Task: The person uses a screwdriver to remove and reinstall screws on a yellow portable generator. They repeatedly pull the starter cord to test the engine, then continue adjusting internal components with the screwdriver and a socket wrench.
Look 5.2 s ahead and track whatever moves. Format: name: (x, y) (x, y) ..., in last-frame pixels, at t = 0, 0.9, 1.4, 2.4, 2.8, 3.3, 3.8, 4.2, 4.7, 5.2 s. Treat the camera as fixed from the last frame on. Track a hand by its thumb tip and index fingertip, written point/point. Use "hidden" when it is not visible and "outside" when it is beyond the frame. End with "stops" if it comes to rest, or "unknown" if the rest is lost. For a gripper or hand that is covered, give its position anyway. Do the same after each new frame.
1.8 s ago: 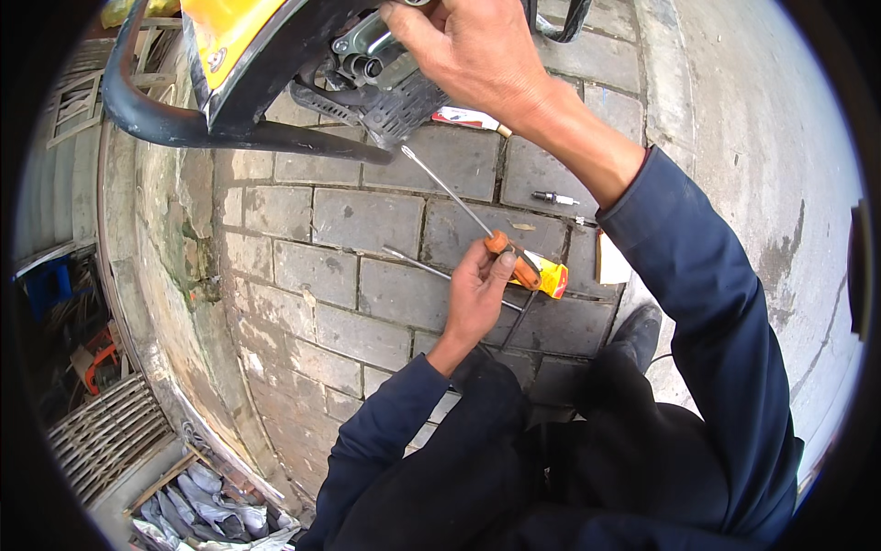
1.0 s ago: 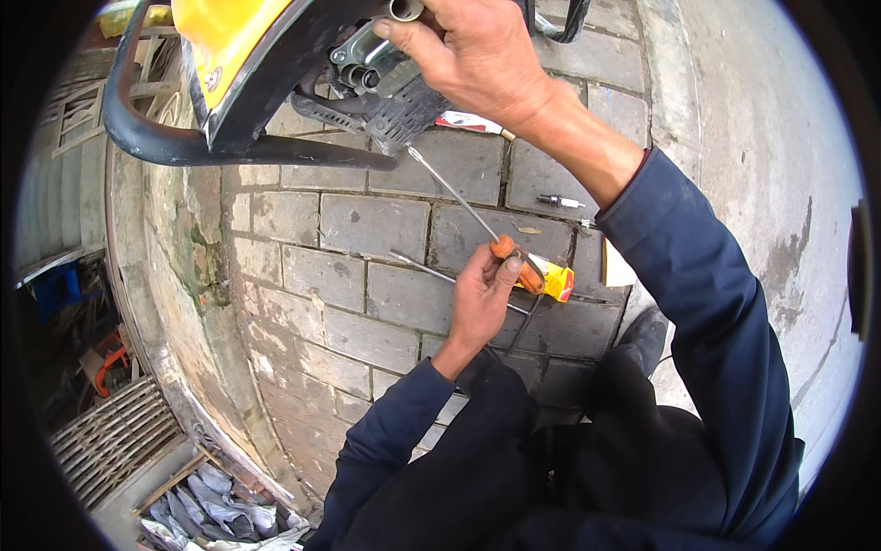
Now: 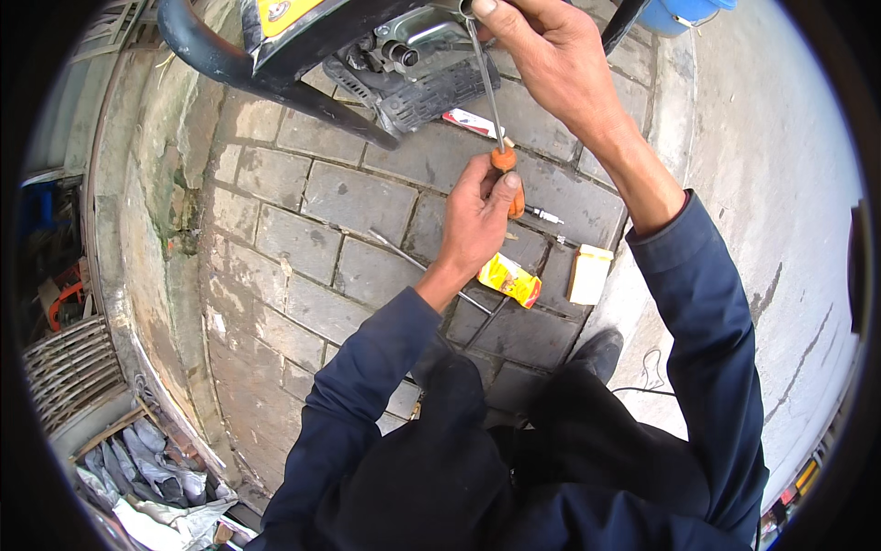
orange-handled screwdriver: (498, 138) (480, 106) (450, 115) (436, 140) (429, 156) (405, 156) (443, 137) (454, 216) (377, 289) (380, 257)
silver tubular socket wrench: (465, 10) (468, 9) (454, 11) (465, 29) (471, 45) (470, 47) (474, 25) (492, 18) (438, 208) (431, 219)
left hand: (516, 174)/(515, 164) (495, 142)/(495, 132) (455, 144)/(466, 161) (413, 139)/(441, 190) (411, 146)/(432, 207) (390, 150)/(399, 219) (429, 150)/(453, 187) (448, 238)/(458, 259) (374, 290)/(395, 306) (396, 264)/(382, 277)
right hand: (483, 5)/(477, 8) (482, 4)/(477, 10) outside/(447, 4) (430, 47)/(429, 14) (426, 62)/(410, 42) (424, 61)/(407, 29) (436, 37)/(424, 28) (514, 23)/(478, 10) (476, 236)/(473, 219) (515, 207)/(515, 199)

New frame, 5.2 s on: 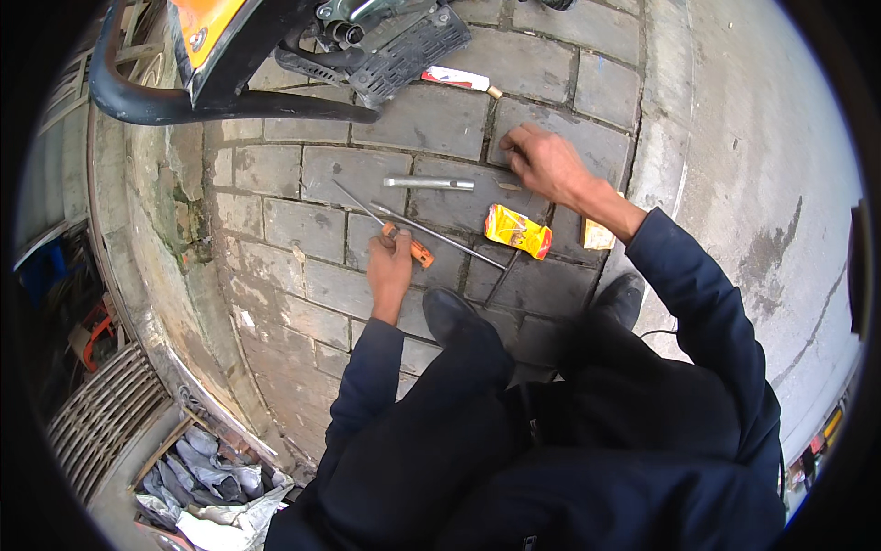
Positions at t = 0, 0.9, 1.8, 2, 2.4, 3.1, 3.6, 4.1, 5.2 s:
left hand: (405, 231)/(394, 245) (360, 208)/(373, 220) (363, 209)/(376, 218) (295, 185)/(312, 179) (88, 91)/(134, 44) (99, 92)/(142, 59) (102, 83)/(146, 57) (96, 95)/(144, 61) (95, 94)/(137, 67)
right hand: (513, 157)/(512, 149) (367, 35)/(358, 9) outside outside outside outside outside outside outside

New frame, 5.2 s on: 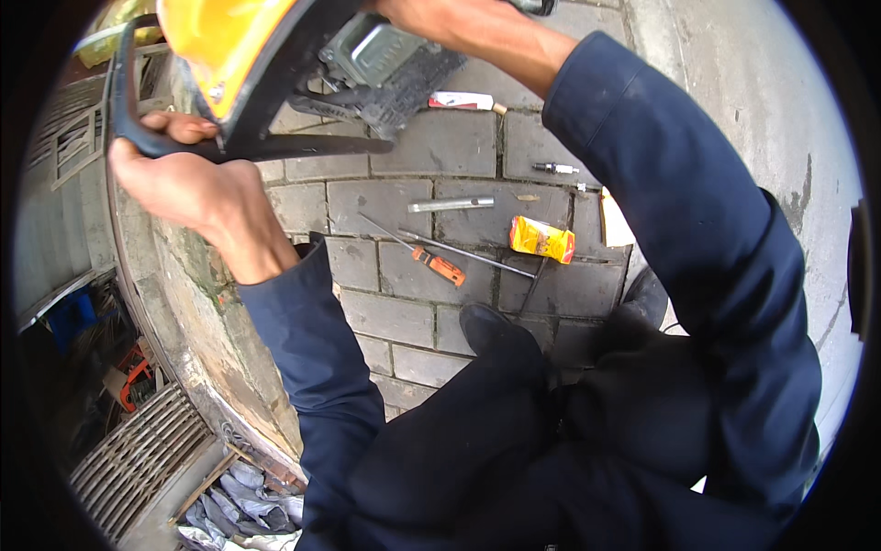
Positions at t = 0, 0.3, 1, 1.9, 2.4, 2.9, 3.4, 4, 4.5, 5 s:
left hand: (123, 149)/(162, 123) (127, 146)/(167, 117) (138, 151)/(170, 108) (132, 153)/(173, 109) (137, 152)/(186, 104) (137, 143)/(184, 103) (131, 130)/(176, 97) (526, 23)/outside (528, 23)/outside (538, 11)/outside

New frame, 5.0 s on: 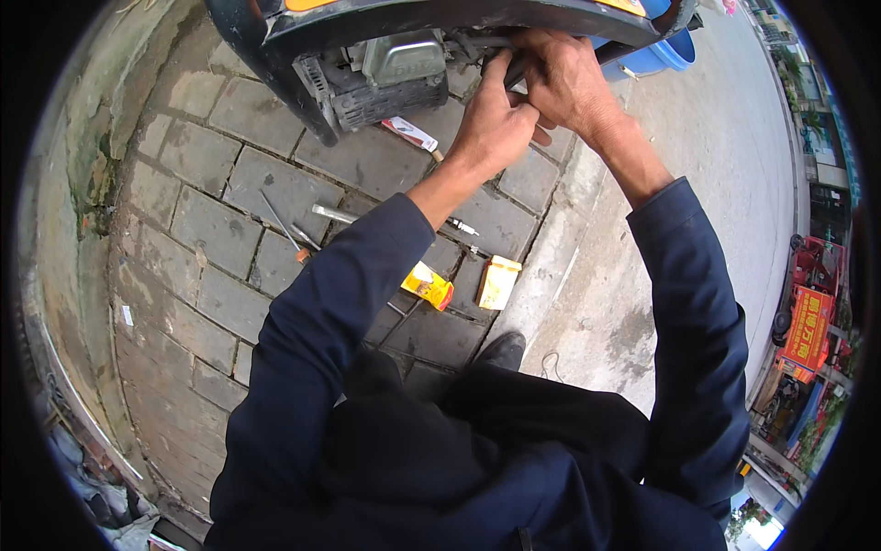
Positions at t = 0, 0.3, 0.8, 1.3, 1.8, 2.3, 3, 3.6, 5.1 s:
left hand: (541, 103)/(509, 52) (537, 110)/(521, 55) (519, 112)/(497, 49) (512, 41)/(523, 28) (489, 38)/(498, 37) (478, 38)/(486, 32) (496, 44)/(482, 27) (488, 34)/(472, 27) (491, 40)/(496, 36)
right hand: (534, 53)/(511, 26) (531, 57)/(518, 38) (540, 56)/(518, 37) (537, 64)/(527, 46) (480, 114)/(468, 100) (467, 134)/(454, 119) (463, 136)/(449, 120) (460, 141)/(446, 123) (466, 143)/(453, 125)

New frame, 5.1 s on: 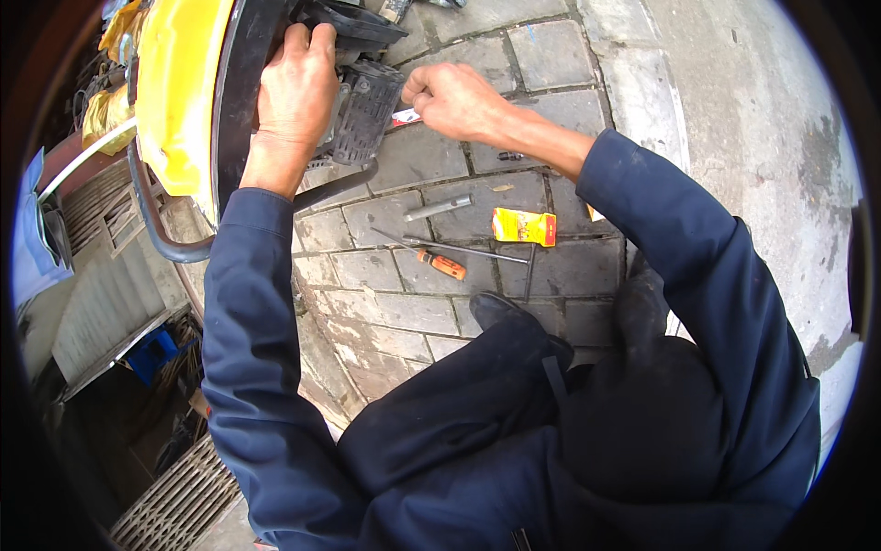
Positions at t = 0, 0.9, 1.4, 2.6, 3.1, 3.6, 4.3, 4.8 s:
right hand: (428, 103)/(412, 97) (441, 105)/(430, 103) (439, 110)/(426, 108) (439, 112)/(427, 111) (446, 103)/(435, 102) (445, 94)/(435, 93) (441, 95)/(429, 96) (443, 86)/(432, 87)

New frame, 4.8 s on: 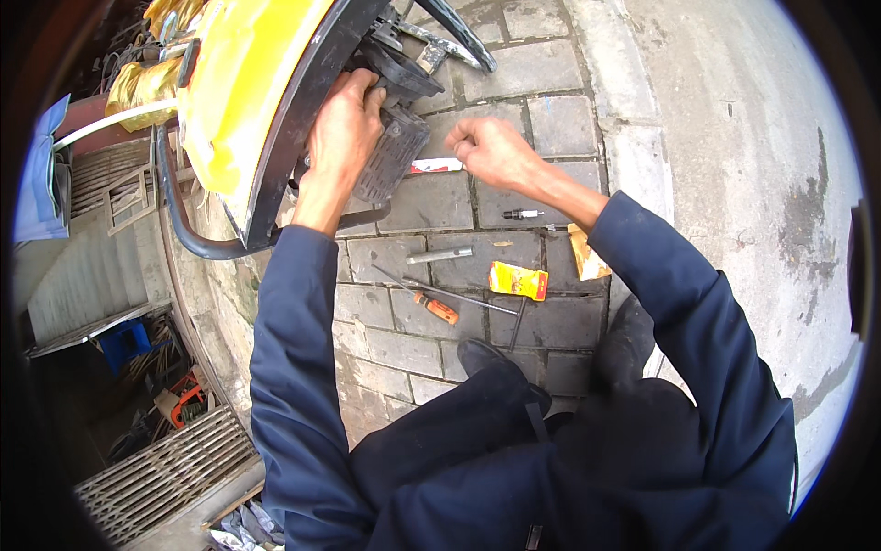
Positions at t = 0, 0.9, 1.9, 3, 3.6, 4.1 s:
starter cord with pull handle: hidden hidden hidden hidden (372, 19) (385, 35)
left hand: (377, 92)/(372, 77) (168, 174)/(157, 167) outside outside outside outside
right hand: (467, 144)/(456, 143) outside (476, 24)/(469, 32) (368, 59)/(353, 74) (360, 19)/(373, 28) (369, 28)/(382, 47)

